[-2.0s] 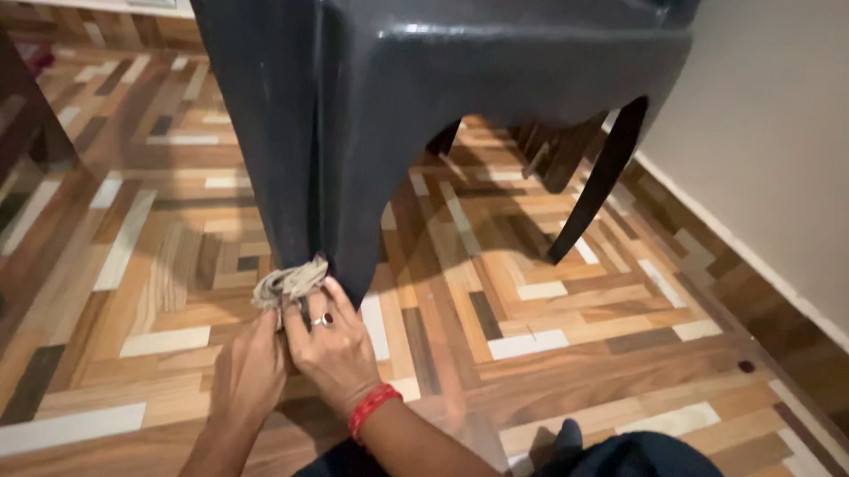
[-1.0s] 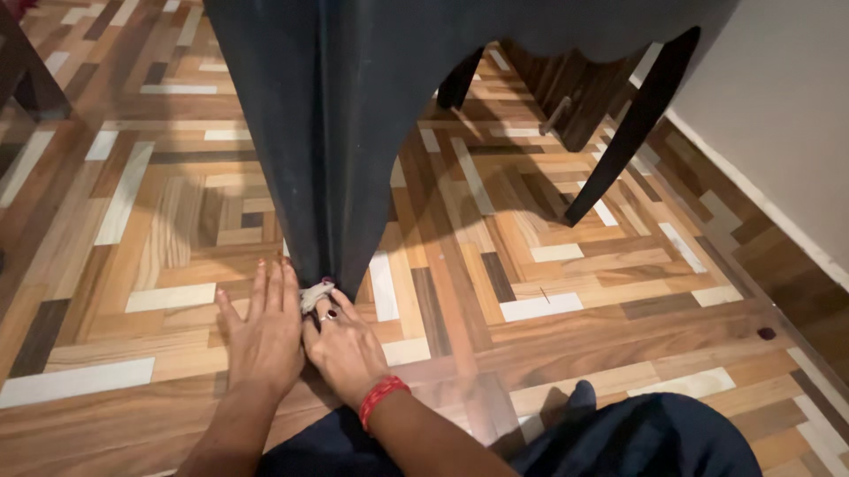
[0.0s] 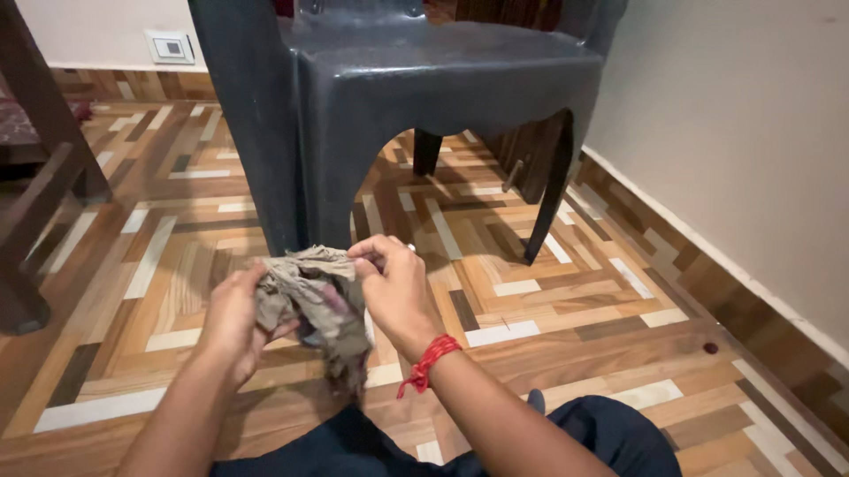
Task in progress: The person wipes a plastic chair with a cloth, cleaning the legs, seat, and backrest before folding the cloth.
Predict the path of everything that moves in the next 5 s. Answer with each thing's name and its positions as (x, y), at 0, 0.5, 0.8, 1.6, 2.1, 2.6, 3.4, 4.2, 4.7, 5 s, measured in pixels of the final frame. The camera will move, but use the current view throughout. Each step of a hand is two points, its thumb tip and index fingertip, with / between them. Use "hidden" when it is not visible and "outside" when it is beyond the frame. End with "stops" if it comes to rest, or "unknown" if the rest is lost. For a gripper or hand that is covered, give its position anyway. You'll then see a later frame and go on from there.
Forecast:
beige cloth rag with pink patches: (318, 302) (334, 320) (363, 322) (361, 267) (380, 229) (439, 108) (360, 161) (334, 280) (325, 321) (327, 351)
left hand: (258, 264)/(277, 271) (256, 235)/(256, 212) (354, 244)/(349, 216) (328, 226)/(331, 220) (354, 203)/(346, 195) (329, 90)/(345, 40) (314, 161)/(337, 89) (309, 284)/(315, 256) (306, 325)/(310, 303) (302, 315)/(307, 285)
right hand: (358, 263)/(353, 256) (368, 292)/(360, 293) (381, 246)/(344, 233) (425, 246)/(381, 233) (373, 199)/(357, 193) (493, 85)/(463, 74) (325, 176)/(348, 136) (324, 311)/(326, 273) (339, 356)/(318, 312) (338, 382)/(317, 347)

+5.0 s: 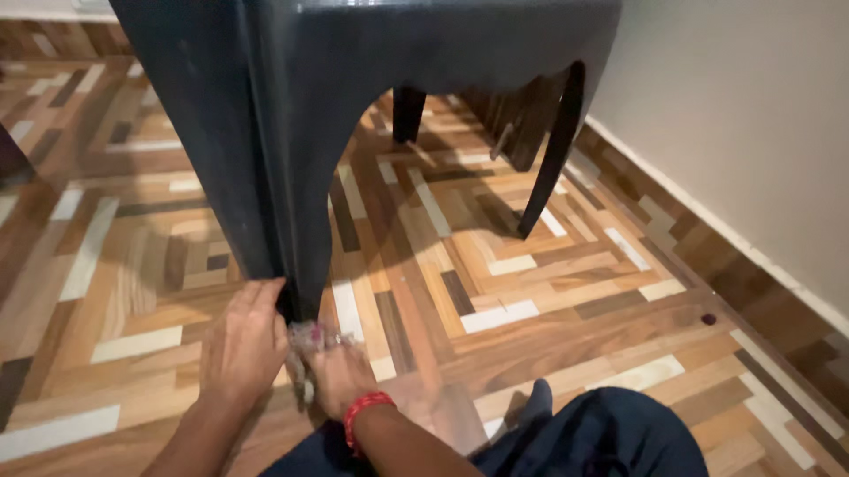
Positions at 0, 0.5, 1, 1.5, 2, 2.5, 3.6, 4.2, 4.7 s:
beige cloth rag with pink patches: (308, 347) (441, 135) outside (475, 4) (508, 12) (407, 27) outside (656, 53) (640, 85)
left hand: (275, 313)/(279, 277) (354, 113)/outside (365, 34)/outside (374, 67)/outside (373, 67)/outside (271, 88)/outside (525, 40)/outside (621, 80)/(672, 28) (625, 85)/(633, 63)
right hand: (322, 381)/(296, 343) (424, 172)/(448, 102) (430, 81)/outside (481, 57)/outside (512, 57)/outside (406, 74)/(402, 11) (567, 46)/outside (635, 99)/(651, 51) (637, 106)/(633, 74)

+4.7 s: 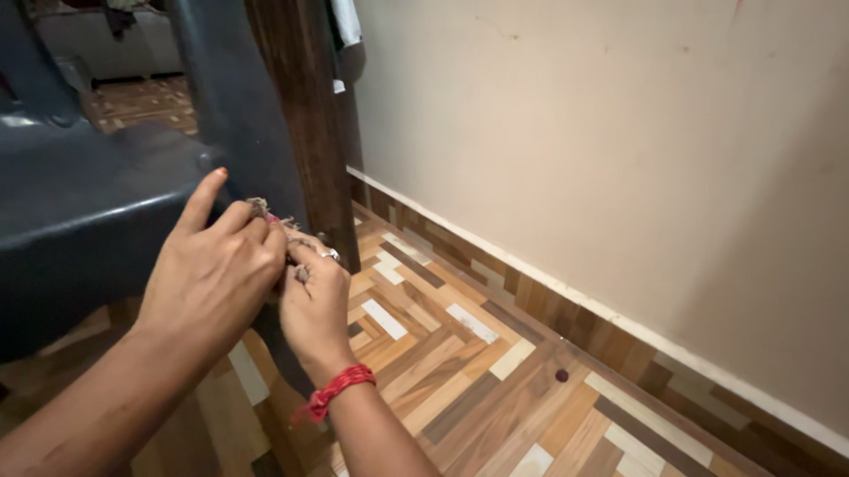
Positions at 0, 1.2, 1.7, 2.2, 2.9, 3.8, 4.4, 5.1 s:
beige cloth rag with pink patches: (285, 238) (329, 340) (343, 362) (358, 385) (331, 374) outside outside outside
left hand: (253, 251)/(259, 223) (314, 372)/(325, 329) (328, 394)/(339, 349) (346, 416)/(347, 385) (225, 376)/(253, 301) outside outside outside
right hand: (290, 261)/(272, 229) (329, 356)/(324, 338) (344, 377)/(338, 360) (350, 394)/(349, 385) (340, 377)/(337, 361) outside outside outside

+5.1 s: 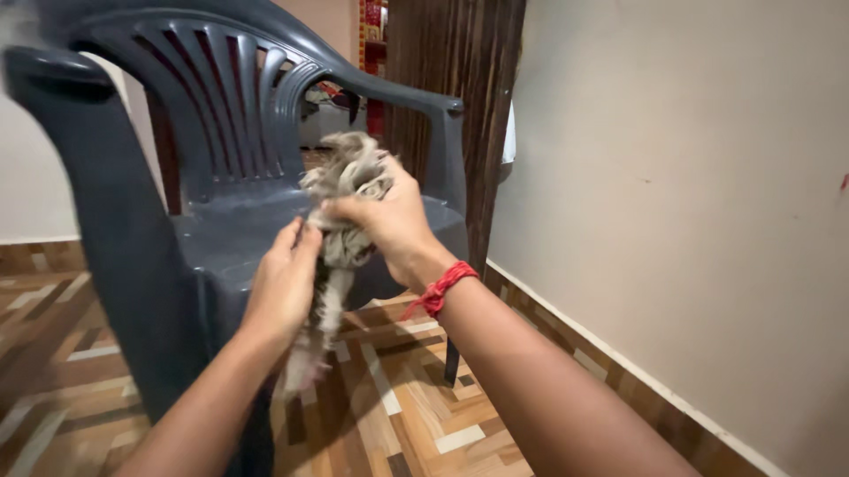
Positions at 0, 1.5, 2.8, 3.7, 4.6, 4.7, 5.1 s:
beige cloth rag with pink patches: (340, 212) (39, 55) (114, 91) (314, 105) (209, 40) (278, 66) (395, 162)
dark grey plastic armchair: (272, 232) (283, 184) (314, 188) (248, 212) (218, 182) (248, 201) (248, 201)
left hand: (314, 227)/(302, 216) (101, 130)/(103, 70) (136, 98)/(121, 51) (234, 129)/(249, 36) (97, 55)/outside (144, 82)/outside (347, 201)/(340, 214)
right hand: (328, 203)/(339, 168) (21, 51)/outside (155, 111)/(152, 67) (303, 118)/(275, 52) (159, 17)/outside (247, 40)/outside (423, 143)/(400, 79)

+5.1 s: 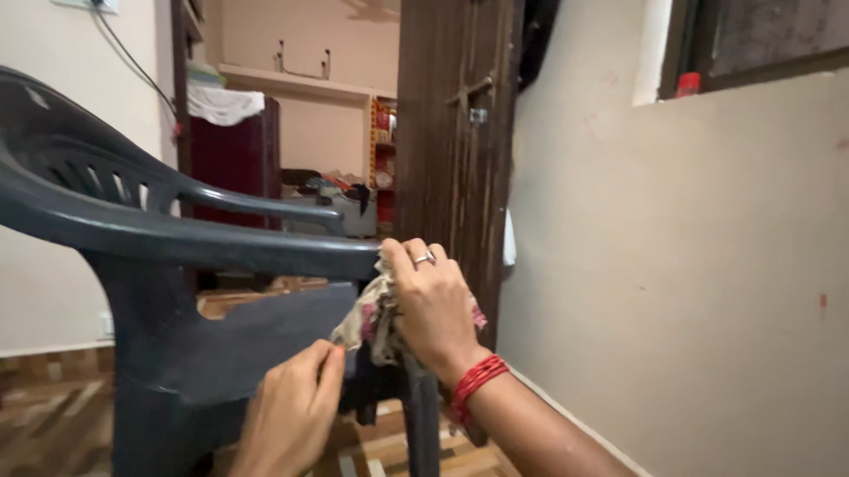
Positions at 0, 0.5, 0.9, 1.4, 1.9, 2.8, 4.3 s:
beige cloth rag with pink patches: (385, 311) (346, 342) (377, 303) (388, 312) (411, 360) (439, 398) outside
left hand: (339, 349)/(333, 355) (326, 328)/(352, 318) (313, 325)/(300, 302) (299, 383)/(319, 355) (314, 391)/(330, 357) (424, 463)/(419, 406) outside
right hand: (410, 296)/(388, 247) (341, 378)/(357, 299) (348, 339)/(331, 313) (348, 315)/(353, 308) (383, 375)/(386, 364) (436, 438)/(431, 410) outside

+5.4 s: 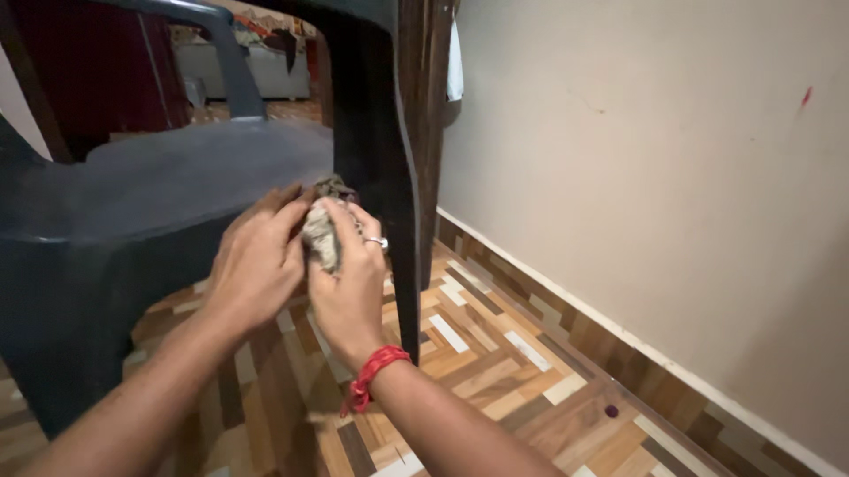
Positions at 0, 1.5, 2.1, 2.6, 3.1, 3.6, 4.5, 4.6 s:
beige cloth rag with pink patches: (326, 225) (181, 236) outside (14, 277) (42, 344) (65, 413) outside outside
left hand: (297, 232)/(310, 203) (105, 262)/(142, 205) outside (3, 355)/outside outside (8, 463)/outside outside outside
right hand: (320, 253)/(327, 200) (159, 317)/(178, 235) outside (14, 332)/outside (24, 398)/(23, 360) (38, 472)/(36, 443) outside outside

